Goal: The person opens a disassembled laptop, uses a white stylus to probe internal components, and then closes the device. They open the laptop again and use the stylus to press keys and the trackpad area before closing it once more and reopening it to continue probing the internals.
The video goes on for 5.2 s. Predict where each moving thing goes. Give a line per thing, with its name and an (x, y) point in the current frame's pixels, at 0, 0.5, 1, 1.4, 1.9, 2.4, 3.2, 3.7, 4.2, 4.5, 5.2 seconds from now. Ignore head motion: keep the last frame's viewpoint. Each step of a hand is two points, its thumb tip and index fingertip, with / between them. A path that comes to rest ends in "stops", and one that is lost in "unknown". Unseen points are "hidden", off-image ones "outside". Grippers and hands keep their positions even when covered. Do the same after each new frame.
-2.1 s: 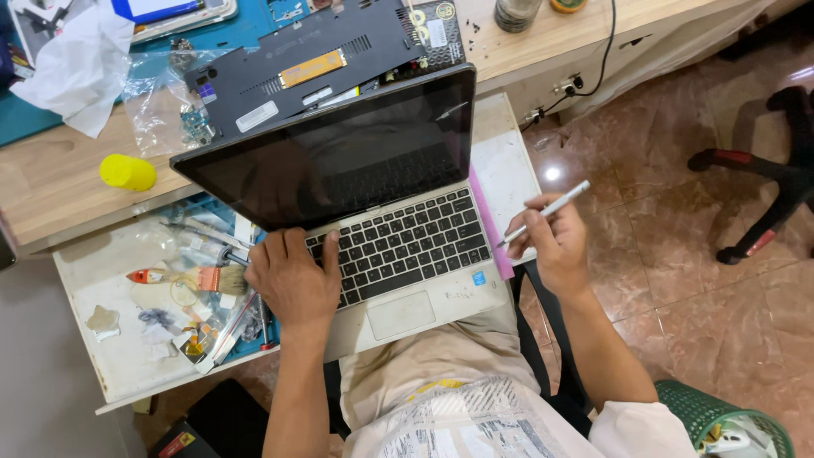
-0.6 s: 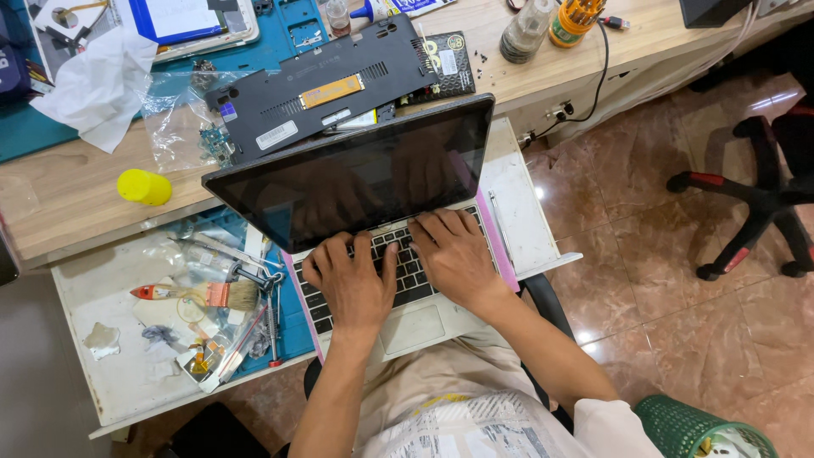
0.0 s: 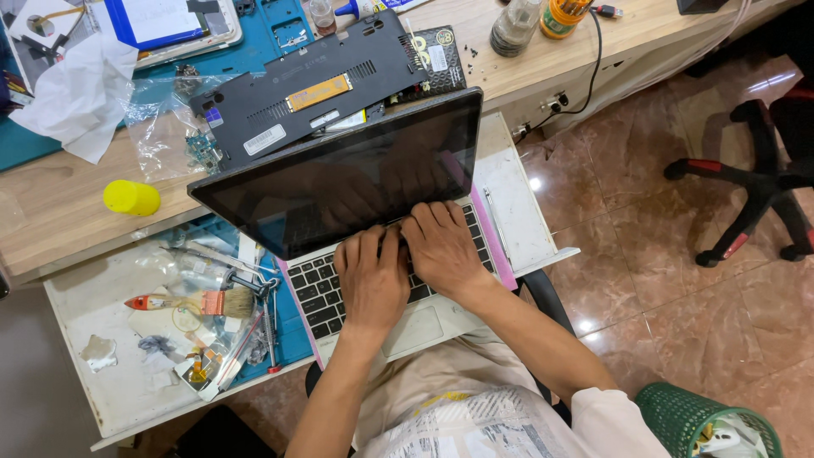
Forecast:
white stylus tool: (496, 224) (496, 224) (496, 224) (496, 224) (496, 224) (510, 216) (560, 228) (527, 257) (516, 261) (497, 271) (532, 239)
left hand: (399, 245)/(396, 231) (404, 246)/(399, 231) (407, 246)/(400, 234) (408, 247)/(400, 233) (422, 252)/(402, 231) (428, 248)/(404, 230) stops
right hand: (403, 227)/(414, 232) (426, 228)/(422, 222) (419, 225)/(427, 231) (420, 229)/(426, 232) (488, 243)/(480, 234) (516, 235)/(513, 221) (539, 229)/(542, 225) (507, 244)/(509, 238) (495, 246)/(499, 243) (485, 249)/(487, 248) (510, 232)/(507, 233)

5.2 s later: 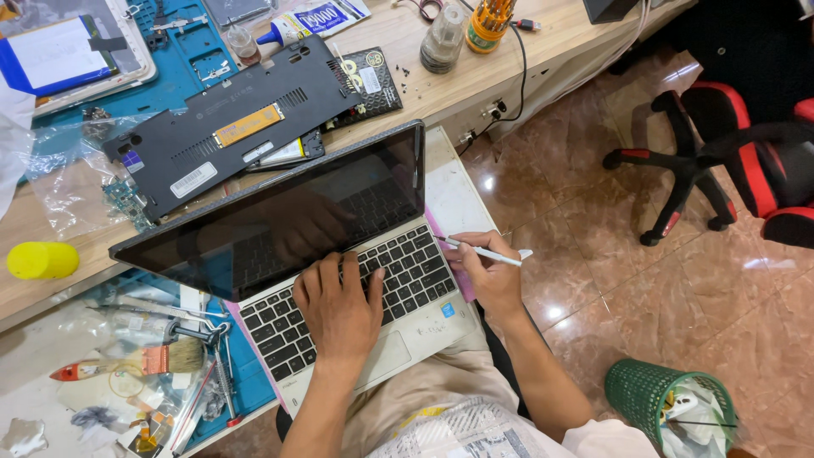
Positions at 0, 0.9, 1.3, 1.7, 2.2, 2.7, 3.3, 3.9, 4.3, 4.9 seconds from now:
white stylus tool: (480, 251) (466, 218) (459, 204) (455, 192) (458, 210) (454, 196) (496, 216) (489, 235) (480, 223) (466, 247)
left hand: (382, 269)/(353, 255) (391, 263)/(361, 250) (389, 263)/(360, 249) (386, 263)/(361, 250) (387, 265)/(362, 250) (385, 263)/(361, 250) (379, 270)/(356, 251) (301, 331)/(267, 313) (307, 368)/(266, 341) (323, 398)/(286, 371)
right hand: (460, 244)/(458, 245) (448, 227)/(444, 217) (440, 217)/(438, 213) (439, 205)/(435, 200) (437, 222)/(433, 217) (435, 208)/(431, 203) (481, 220)/(466, 221) (465, 232)/(451, 234) (457, 215)/(449, 196) (446, 244)/(465, 266)

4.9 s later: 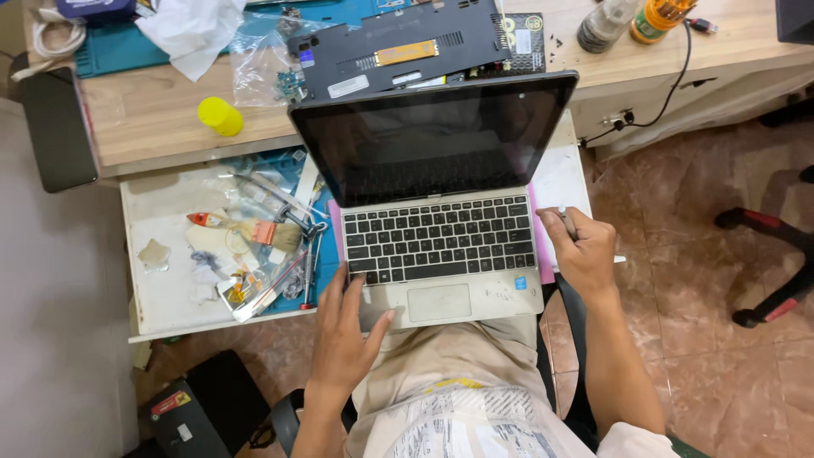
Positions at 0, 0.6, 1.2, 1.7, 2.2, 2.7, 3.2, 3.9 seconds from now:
white stylus tool: (567, 223) (292, 249) (309, 215) (320, 216) (320, 224) stops
left hand: (389, 313)/(365, 278) (397, 315)/(361, 277) (400, 325)/(375, 283) (407, 329)/(375, 287) (415, 327)/(380, 284) (419, 326)/(397, 287) (418, 330)/(371, 288) (363, 243)/(350, 213)
right hand: (547, 214)/(558, 243) (300, 263)/(296, 251) (314, 246)/(304, 207) (327, 249)/(320, 244) (460, 117)/(492, 60) (485, 134)/(497, 111) (487, 134)/(500, 103) (484, 235)/(488, 216)

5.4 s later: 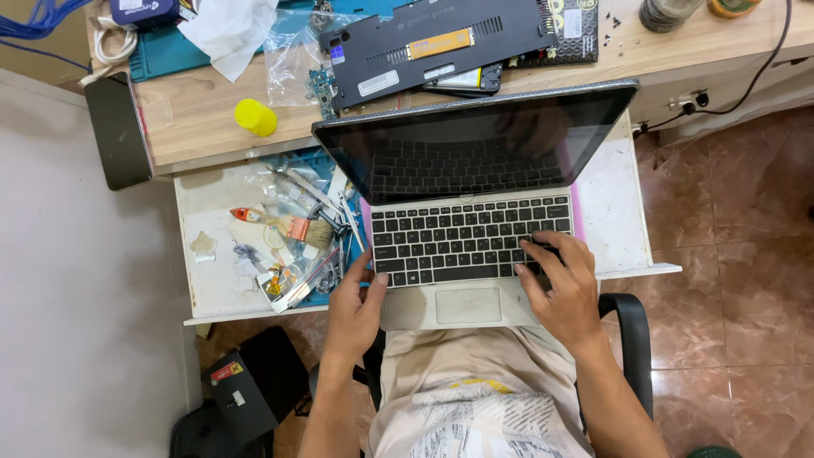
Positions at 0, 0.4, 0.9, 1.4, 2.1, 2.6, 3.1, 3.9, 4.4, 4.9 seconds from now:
left hand: (380, 275)/(371, 251) (392, 246)/(380, 252) (396, 243)/(381, 248) (398, 243)/(382, 246) (397, 244)/(378, 245) (404, 232)/(355, 199) (404, 212)/(382, 201) (456, 230)/(453, 215) (485, 221)/(492, 196) (500, 216)/(490, 202)
right hand: (518, 261)/(522, 245) (513, 264)/(520, 243) (501, 274)/(508, 275) (505, 274)/(512, 279) (520, 274)/(518, 285) (499, 277)/(504, 269) (518, 209)/(507, 197) (505, 201)/(501, 200) (508, 200)/(506, 206) (538, 278)/(553, 287)

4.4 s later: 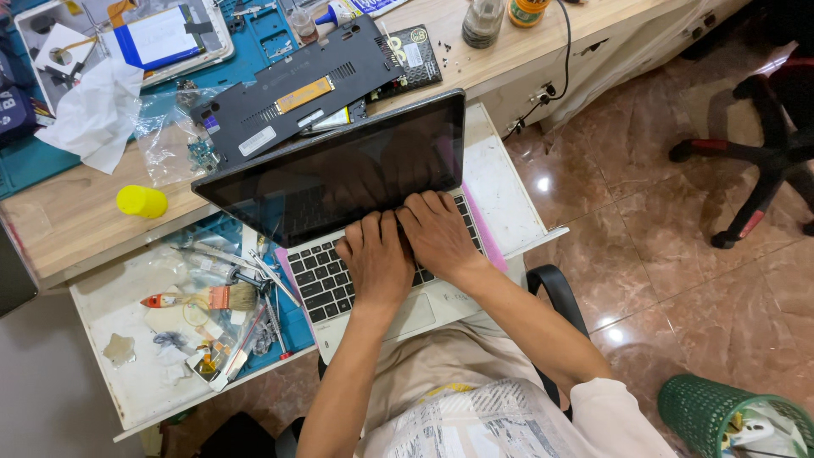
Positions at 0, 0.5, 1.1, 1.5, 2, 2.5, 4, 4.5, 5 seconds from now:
left hand: (393, 239)/(390, 215) (404, 230)/(391, 221) (400, 227)/(391, 219) (400, 228)/(389, 219) (399, 229)/(389, 218) (392, 231)/(388, 220) (303, 284)/(290, 268) (302, 282)/(287, 264) (300, 286)/(281, 256)
right hand: (403, 214)/(404, 220) (453, 276)/(467, 280) (459, 272)/(461, 277) (448, 274)/(457, 270) (448, 221)/(438, 211) (417, 222)/(405, 212) (398, 229)/(410, 217) (397, 236)/(406, 217) (329, 320)/(296, 249)

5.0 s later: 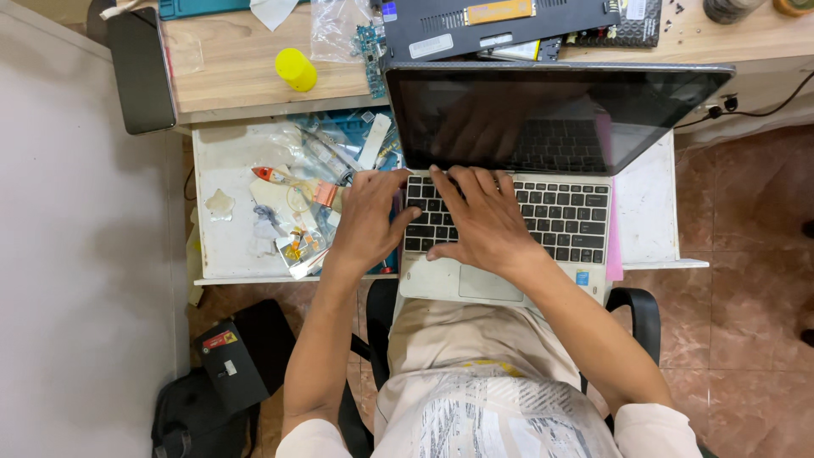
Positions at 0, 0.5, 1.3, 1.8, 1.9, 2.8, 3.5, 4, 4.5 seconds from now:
silver laptop with black lid: (513, 177) (513, 177) (513, 177) (513, 177) (513, 177) (520, 204) (510, 231) (510, 231) (521, 202)
left hand: (416, 210)/(411, 174) (414, 251)/(402, 187) (417, 246)/(400, 183) (403, 231)/(402, 190) (404, 227)/(404, 192) (426, 232)/(423, 207) (381, 226)/(389, 207) (402, 195)/(406, 173) (405, 208)/(402, 178)
right hand: (431, 254)/(432, 172) (429, 250)/(424, 178) (456, 249)/(431, 183) (439, 246)/(428, 187) (438, 235)/(435, 182) (611, 142)/(648, 108) (568, 303)/(565, 305) (565, 292)/(557, 288) (625, 242)/(637, 214)

